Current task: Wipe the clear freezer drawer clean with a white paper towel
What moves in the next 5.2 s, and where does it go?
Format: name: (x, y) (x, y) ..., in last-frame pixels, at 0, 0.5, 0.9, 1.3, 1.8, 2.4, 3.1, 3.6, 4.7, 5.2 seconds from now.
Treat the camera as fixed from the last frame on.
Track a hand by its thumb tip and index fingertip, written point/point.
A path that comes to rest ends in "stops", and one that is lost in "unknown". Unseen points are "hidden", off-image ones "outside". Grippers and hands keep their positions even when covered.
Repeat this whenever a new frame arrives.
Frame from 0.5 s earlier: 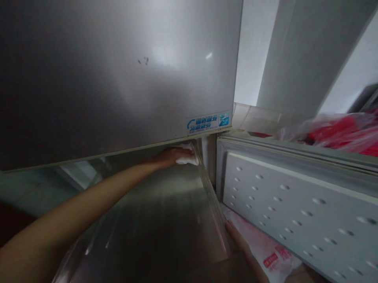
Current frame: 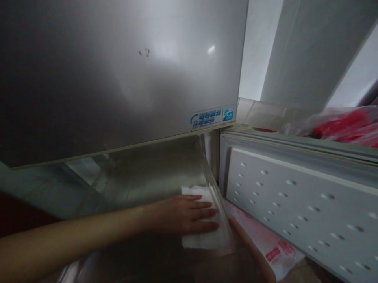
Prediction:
white paper towel: (203, 218) (193, 169) (189, 152) (204, 220) (195, 183) (190, 161) (201, 218) (190, 156) (200, 227) (190, 169)
left hand: (199, 226)/(215, 225) (189, 171)/(200, 173) (187, 155)/(197, 154) (201, 228)/(215, 228) (190, 188)/(204, 193) (186, 164)/(198, 164) (195, 224)/(211, 228) (186, 156)/(197, 156) (198, 235)/(214, 242) (187, 170)/(197, 172)

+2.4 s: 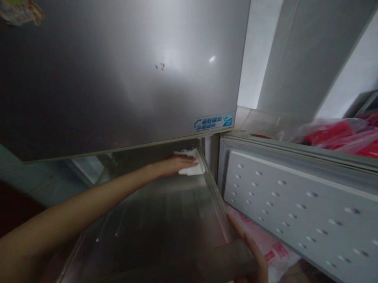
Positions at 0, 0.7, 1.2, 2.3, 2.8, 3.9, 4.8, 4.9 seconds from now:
white paper towel: (190, 163) (201, 215) (191, 158) (200, 224) (191, 170) (201, 225) (193, 170) (198, 184)
left hand: (187, 166)/(198, 166) (195, 221)/(210, 225) (187, 158)/(197, 158) (198, 231)/(213, 237) (188, 171)/(197, 173) (199, 233)/(214, 233) (188, 171)/(200, 171) (192, 185)/(204, 186)
right hand: (239, 275)/(246, 237) (241, 276)/(245, 238) (242, 275)/(245, 236) (246, 244)/(231, 221) (234, 247)/(229, 224) (236, 243)/(221, 221) (233, 242)/(224, 220) (234, 241)/(223, 219)

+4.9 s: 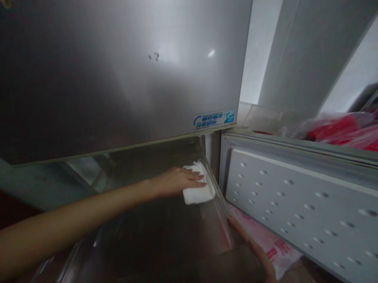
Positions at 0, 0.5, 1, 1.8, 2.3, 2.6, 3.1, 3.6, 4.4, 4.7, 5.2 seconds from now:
white paper towel: (198, 184) (202, 225) (189, 153) (194, 181) (189, 156) (199, 196) (194, 180) (190, 155) (198, 199) (191, 157) (198, 187)
left hand: (192, 185)/(204, 186) (199, 227)/(213, 226) (185, 152)/(196, 153) (188, 181)/(202, 186) (185, 156)/(196, 157) (194, 197)/(208, 200) (190, 179)/(203, 183) (187, 155)/(197, 154) (194, 197)/(207, 201) (188, 155)/(197, 157) (194, 187)/(206, 186)

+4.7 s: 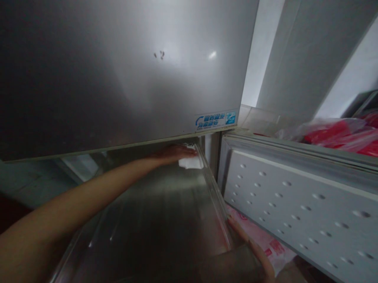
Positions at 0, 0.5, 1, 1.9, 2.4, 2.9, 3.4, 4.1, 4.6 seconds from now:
white paper towel: (191, 157) (197, 188) (200, 215) (202, 217) (194, 183) (190, 157) (200, 228) (190, 153) (202, 228)
left hand: (187, 155)/(197, 157) (194, 187)/(205, 187) (196, 215)/(210, 220) (197, 216)/(210, 216) (189, 181)/(202, 186) (185, 156)/(196, 156) (199, 237)/(214, 238) (184, 152)/(195, 152) (201, 230)/(216, 227)
right hand: (235, 246)/(224, 224) (234, 246)/(224, 223) (244, 248)/(231, 222) (244, 245)/(231, 222) (237, 248)/(230, 224) (237, 249)/(226, 225) (237, 248)/(223, 225) (236, 258)/(233, 226) unknown

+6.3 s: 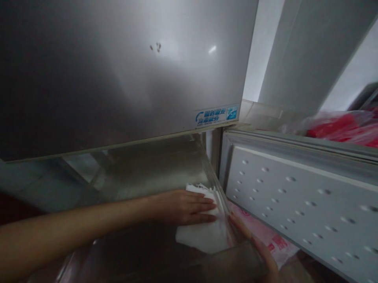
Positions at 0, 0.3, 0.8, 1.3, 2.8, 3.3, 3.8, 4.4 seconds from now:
white paper towel: (203, 219) (192, 159) (196, 177) (200, 216) (200, 214) (190, 150) (202, 188) (207, 223)
left hand: (200, 218)/(213, 218) (187, 159)/(198, 160) (191, 177)/(203, 177) (196, 211)/(210, 214) (197, 207)/(210, 214) (190, 150)/(197, 149) (197, 189)/(209, 187) (208, 232)/(222, 232)
right hand: (241, 252)/(228, 223) (240, 245)/(230, 219) (250, 280)/(253, 243) outside/(251, 242) (246, 245)/(229, 221) (243, 244)/(229, 218) unknown

